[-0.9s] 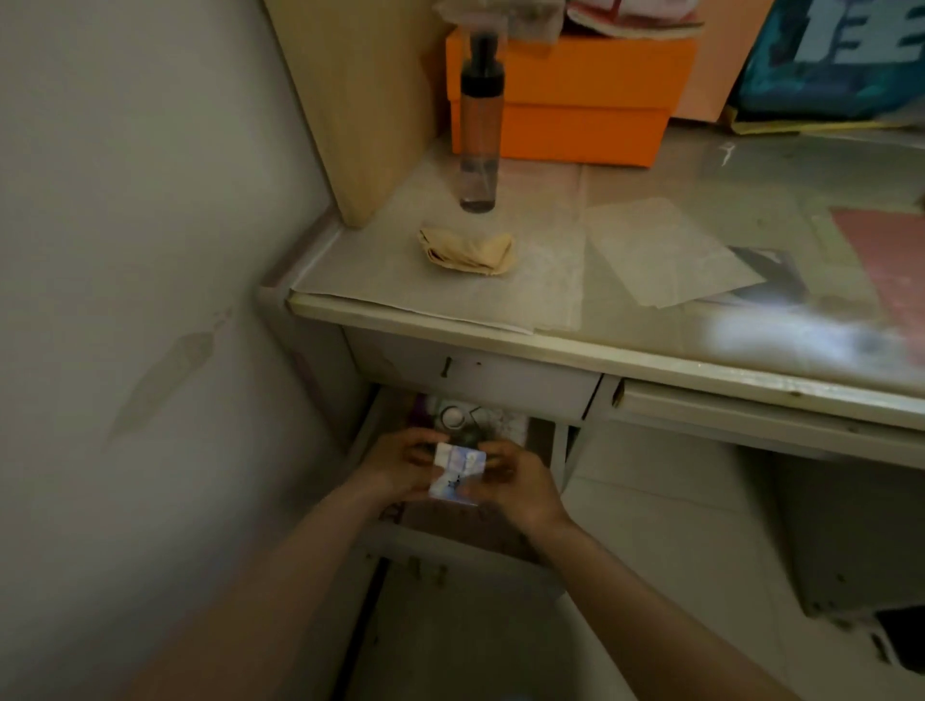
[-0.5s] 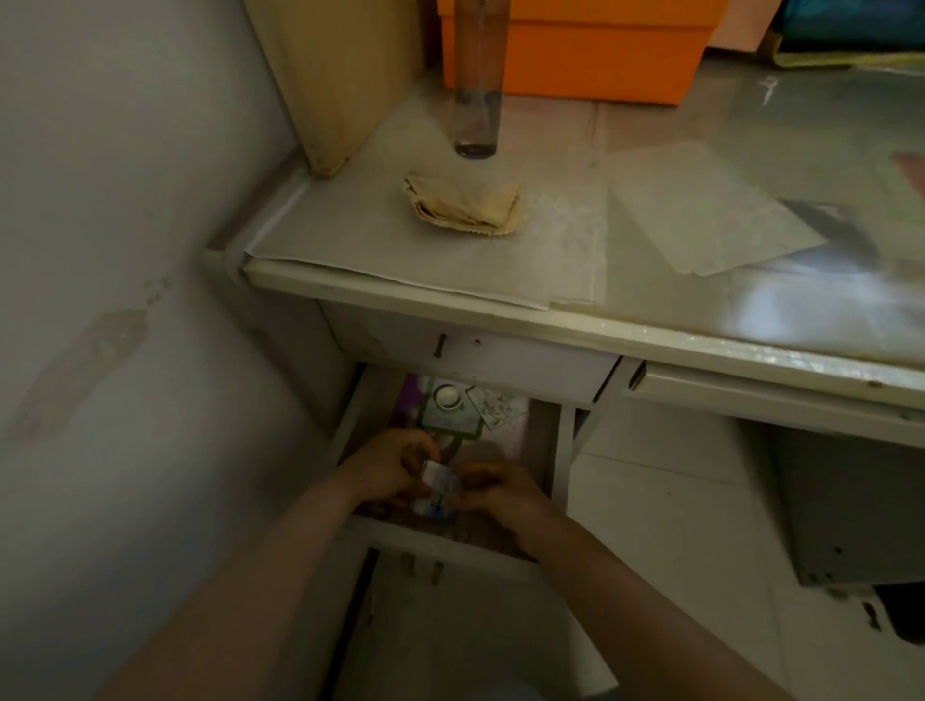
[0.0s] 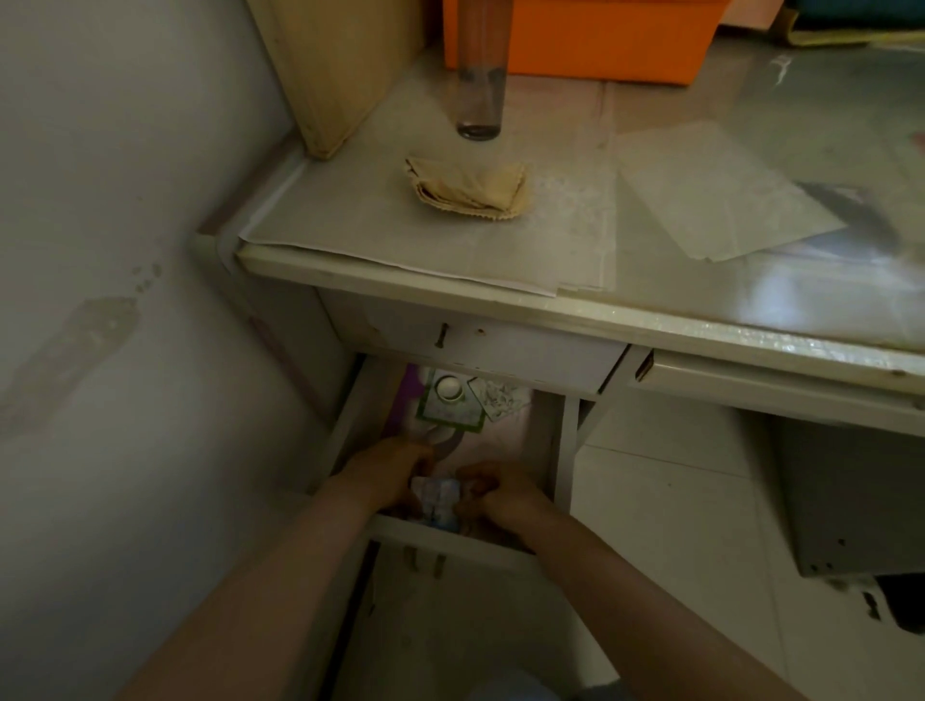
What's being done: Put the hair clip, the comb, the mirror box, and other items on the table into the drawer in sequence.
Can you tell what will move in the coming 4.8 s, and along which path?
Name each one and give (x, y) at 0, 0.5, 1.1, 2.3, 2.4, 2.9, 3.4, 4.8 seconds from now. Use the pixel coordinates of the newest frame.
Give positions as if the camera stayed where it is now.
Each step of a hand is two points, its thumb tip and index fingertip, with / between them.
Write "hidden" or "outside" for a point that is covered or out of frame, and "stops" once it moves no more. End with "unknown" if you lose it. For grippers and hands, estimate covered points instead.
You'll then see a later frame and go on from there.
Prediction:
brown wooden comb: hidden hidden outside outside outside outside outside (439, 471)
left hand: (420, 506)/(426, 474) (430, 463)/(432, 420) (614, 398)/(582, 320) outside outside outside outside (398, 495)/(422, 436)
right hand: (457, 508)/(459, 472) (474, 485)/(464, 452) (750, 412)/(736, 303) outside outside outside outside (459, 497)/(459, 475)

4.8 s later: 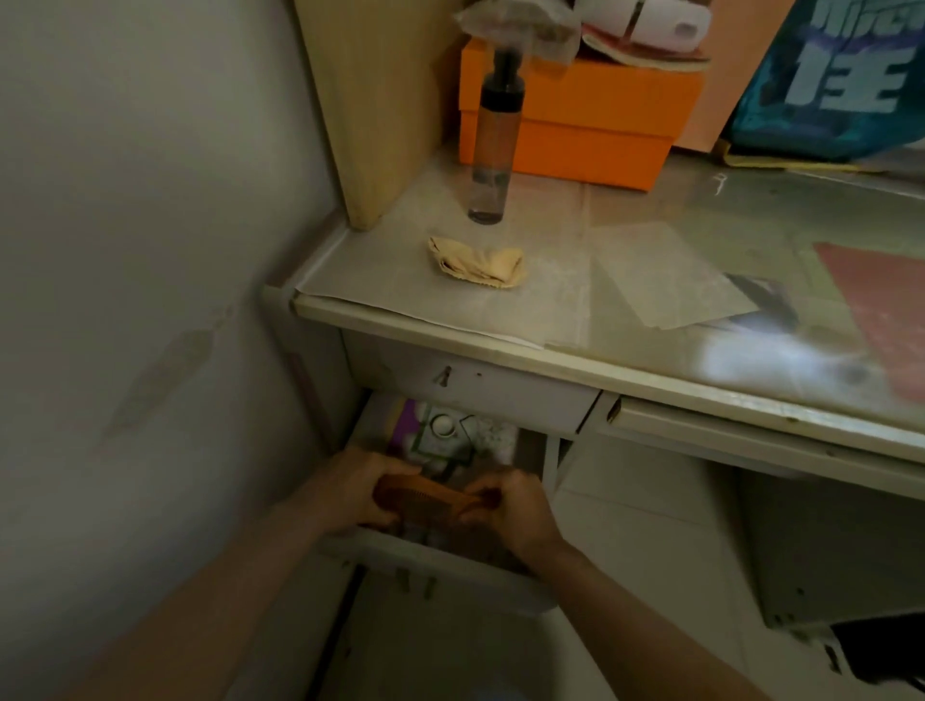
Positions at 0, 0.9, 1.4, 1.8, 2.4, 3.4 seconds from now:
brown wooden comb: (435, 497) (425, 523) (440, 532) (440, 532) (440, 532) hidden
white desk drawer: (441, 506) (441, 506) (443, 511) (446, 511) (453, 479) (454, 460)
left hand: (397, 518)/(420, 465) (396, 506)/(417, 480) (402, 534)/(382, 481) (377, 567)/(342, 477) (379, 497)/(324, 470) (400, 531)/(388, 459)
right hand: (452, 521)/(453, 502) (452, 511)/(454, 511) (470, 562)/(521, 475) (502, 599)/(547, 541) (510, 515)/(574, 506) (450, 519)/(499, 489)

